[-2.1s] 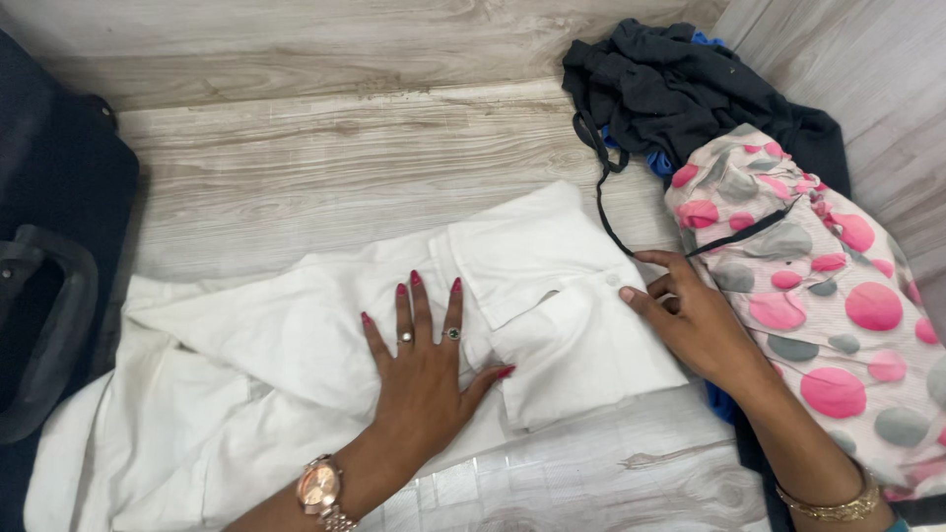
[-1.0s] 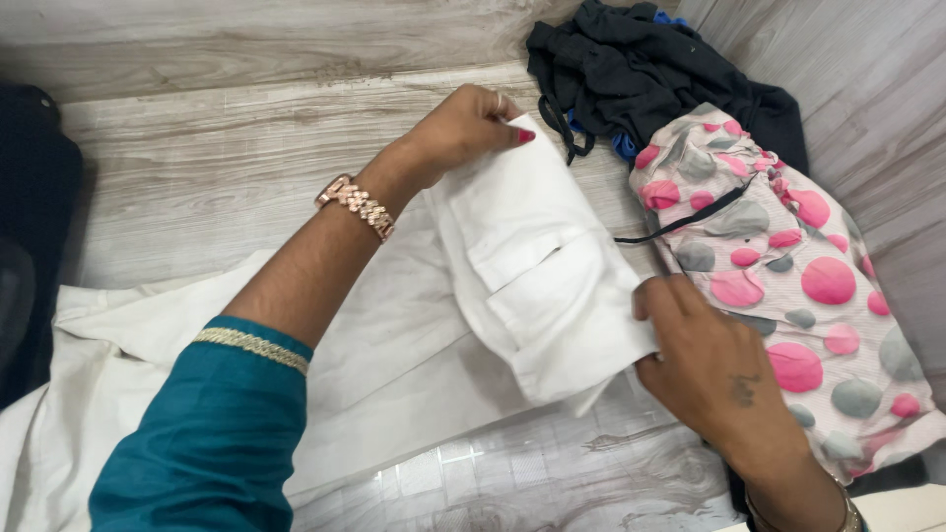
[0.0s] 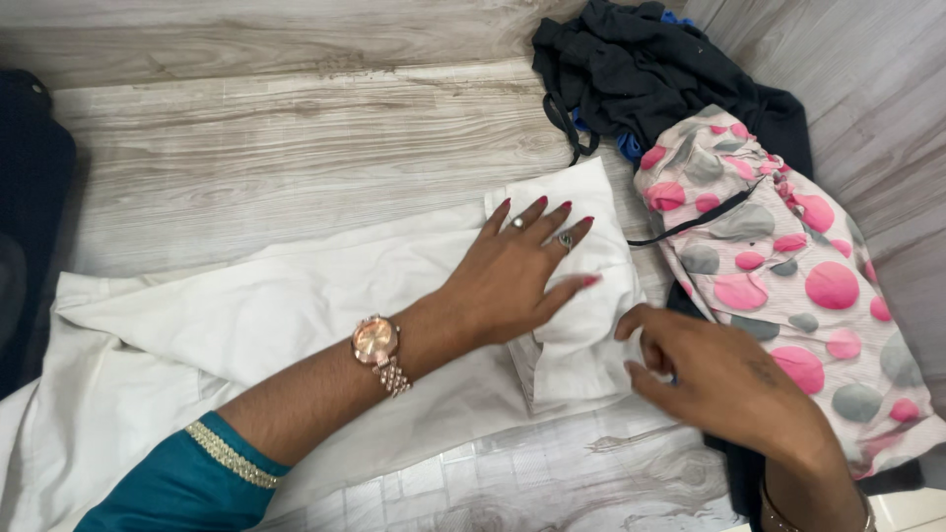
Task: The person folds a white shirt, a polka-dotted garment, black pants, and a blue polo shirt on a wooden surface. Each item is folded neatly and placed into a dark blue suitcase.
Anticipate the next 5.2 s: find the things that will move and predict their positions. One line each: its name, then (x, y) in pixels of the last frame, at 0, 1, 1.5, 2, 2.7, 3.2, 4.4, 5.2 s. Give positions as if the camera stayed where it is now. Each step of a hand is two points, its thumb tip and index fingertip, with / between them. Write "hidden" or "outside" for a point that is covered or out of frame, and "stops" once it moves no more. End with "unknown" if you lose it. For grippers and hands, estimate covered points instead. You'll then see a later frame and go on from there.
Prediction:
white collared shirt: (340, 325) (518, 311) (366, 355) (372, 331) (392, 297) (433, 259) (423, 314) (431, 326)
left hand: (569, 284)/(574, 223) (380, 427)/(347, 336) (209, 366)/(250, 330) (251, 392)/(227, 317) (273, 318)/(262, 275) (264, 152)/(259, 127) (252, 250)/(238, 222) (287, 264)/(263, 203)
right hand: (624, 361)/(627, 322) (736, 199)/(740, 166) (273, 413)/(247, 263) (497, 244)/(516, 163) (495, 234)/(481, 209) (469, 459)/(374, 409) (513, 182)/(517, 171) (499, 192)/(474, 166)

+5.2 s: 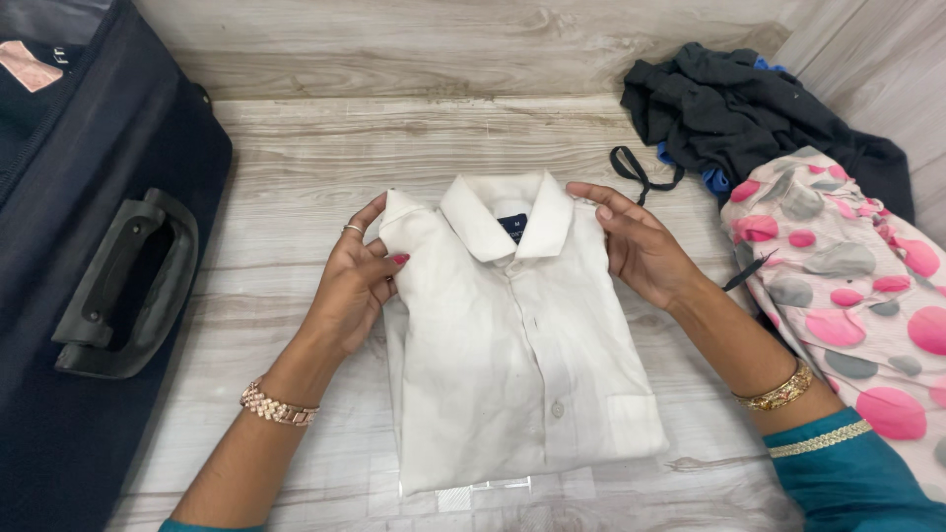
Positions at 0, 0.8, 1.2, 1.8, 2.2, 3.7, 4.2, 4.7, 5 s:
white collared shirt: (517, 332) (506, 333) (509, 320) (500, 324) (496, 324) (464, 295) (151, 363) outside outside
left hand: (401, 261)/(383, 207) (367, 298)/(355, 249) (397, 249)/(374, 185) (411, 271)/(367, 265) (411, 273)/(375, 264) (352, 273)/(314, 227) unknown
right hand: (595, 217)/(572, 192) (608, 232)/(572, 196) (581, 239)/(573, 181) (608, 222)/(614, 208) (589, 240)/(580, 237) (497, 224)/(492, 178) unknown

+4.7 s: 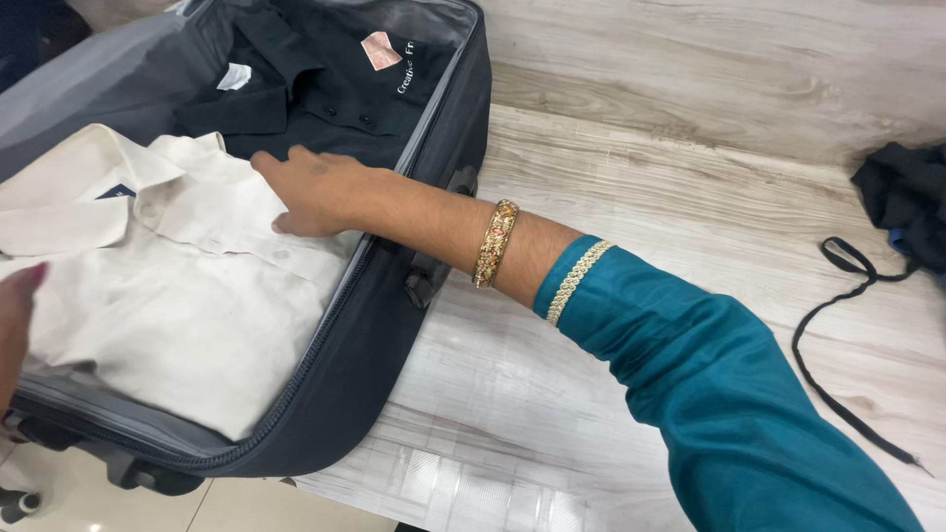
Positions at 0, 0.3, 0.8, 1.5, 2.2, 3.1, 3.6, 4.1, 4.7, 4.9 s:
white collared shirt: (170, 273) (188, 284) (224, 255) (313, 233) (486, 191) stops
pink and grey polka-dotted garment: outside outside outside outside outside (773, 430) (756, 424) (705, 405) (727, 360) (726, 388)
left hand: (130, 276)/(57, 204) (125, 382)/(163, 338) (225, 247)/(191, 175) (785, 380)/(810, 311) (738, 354)/(763, 289) (673, 345)/(667, 281) (650, 315)/(640, 300) (608, 268)/(605, 270) (582, 291)/(565, 269) (594, 316)/(587, 289)
right hand: (282, 231)/(266, 169) (300, 273)/(290, 191) (327, 162)/(315, 138) outside outside (743, 400)/(747, 344) (859, 378)/(863, 363) (779, 374)/(771, 343) (825, 342)/(825, 319) (829, 362)/(821, 359)

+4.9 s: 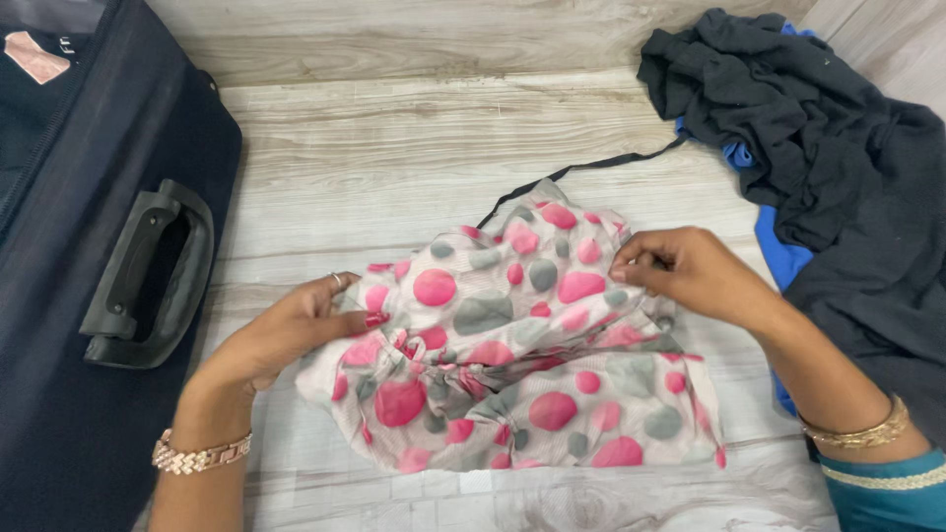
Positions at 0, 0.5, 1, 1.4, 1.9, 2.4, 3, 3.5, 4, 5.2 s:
pink and grey polka-dotted garment: (517, 340) (529, 269) (501, 240) (530, 333) (560, 201) (499, 354) (428, 277) (496, 349) (511, 339) (465, 362)
left hand: (372, 311)/(379, 277) (395, 306)/(379, 252) (311, 250)/(302, 236) (371, 207)/(309, 52) (385, 337)/(372, 228) (431, 397)/(429, 364) (272, 327)/(325, 297) (413, 418)/(395, 369) (518, 380)/(506, 305) (392, 436)/(424, 346)
right hand: (617, 275)/(614, 272) (628, 280)/(624, 252) (711, 232)/(695, 217) (659, 181)/(655, 120) (707, 312)/(658, 282) (661, 467)/(591, 451) (412, 166)/(394, 124) (532, 336)/(539, 298) (570, 242)/(576, 210) (555, 428)/(514, 397)

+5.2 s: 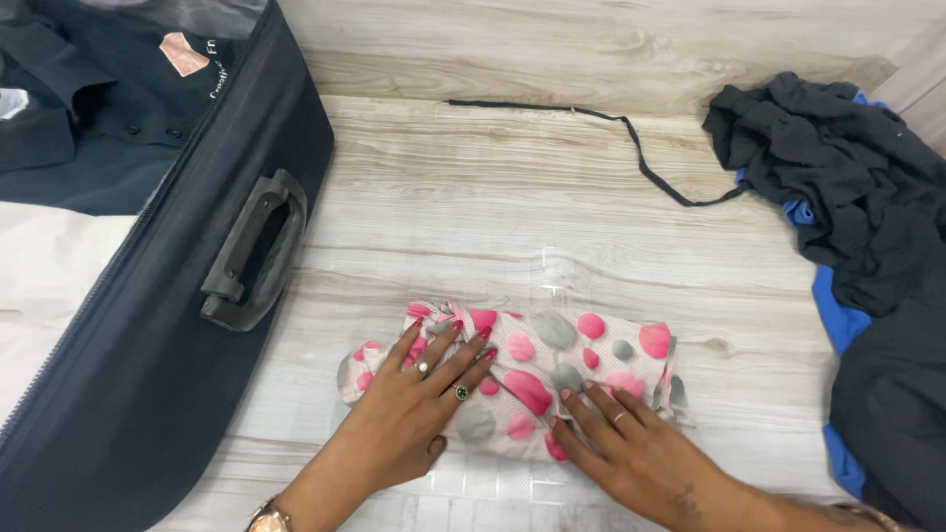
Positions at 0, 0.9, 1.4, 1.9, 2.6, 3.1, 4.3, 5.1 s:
pink and grey polka-dotted garment: (525, 377) outside (42, 127) (81, 125) (190, 121) stops
black drawstring pants: (872, 236) (872, 236) (872, 236) (872, 236) (931, 228) outside (774, 288) (639, 344)
right hand: (599, 459)/(562, 420) (130, 81)/(78, 32) (161, 117)/(141, 105) (194, 149)/(191, 146) (754, 191)/(773, 153) (841, 202)/(852, 193) (843, 265)/(905, 218) (682, 341)/(699, 260)

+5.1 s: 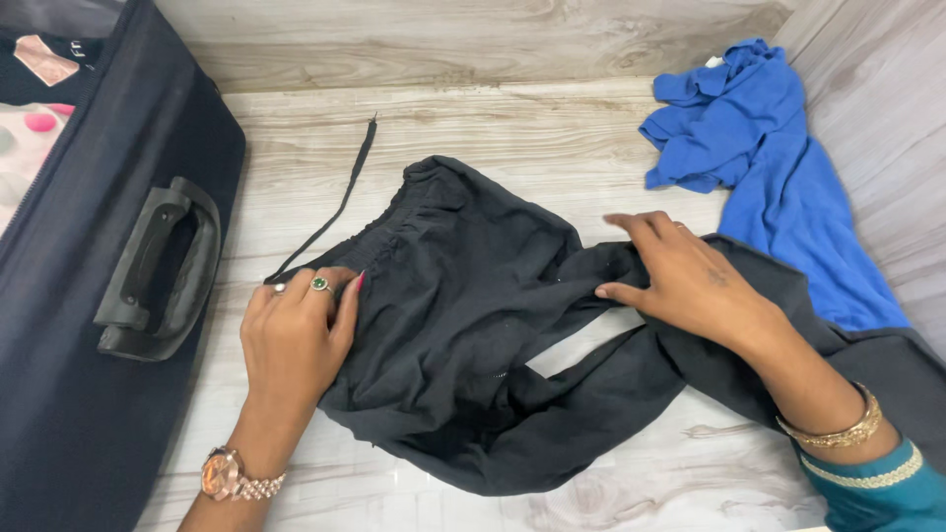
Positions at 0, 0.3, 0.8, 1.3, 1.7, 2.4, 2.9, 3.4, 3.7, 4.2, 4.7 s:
black drawstring pants: (503, 325) (504, 362) (541, 92) (367, 344) (377, 317) (407, 247) (438, 261) (423, 241) (436, 262) (423, 236) (412, 255)
left hand: (361, 283)/(351, 278) (419, 280)/(377, 223) unknown
right hand: (597, 302)/(604, 221) (610, 383)/(566, 289) (823, 205)/(824, 164) (593, 318)/(568, 271) (639, 512)/(571, 492) (701, 227)/(699, 183) (760, 346)/(759, 295) (832, 206)/(834, 171) (693, 305)/(707, 247) (866, 166)/(824, 145) (755, 406)/(748, 346)

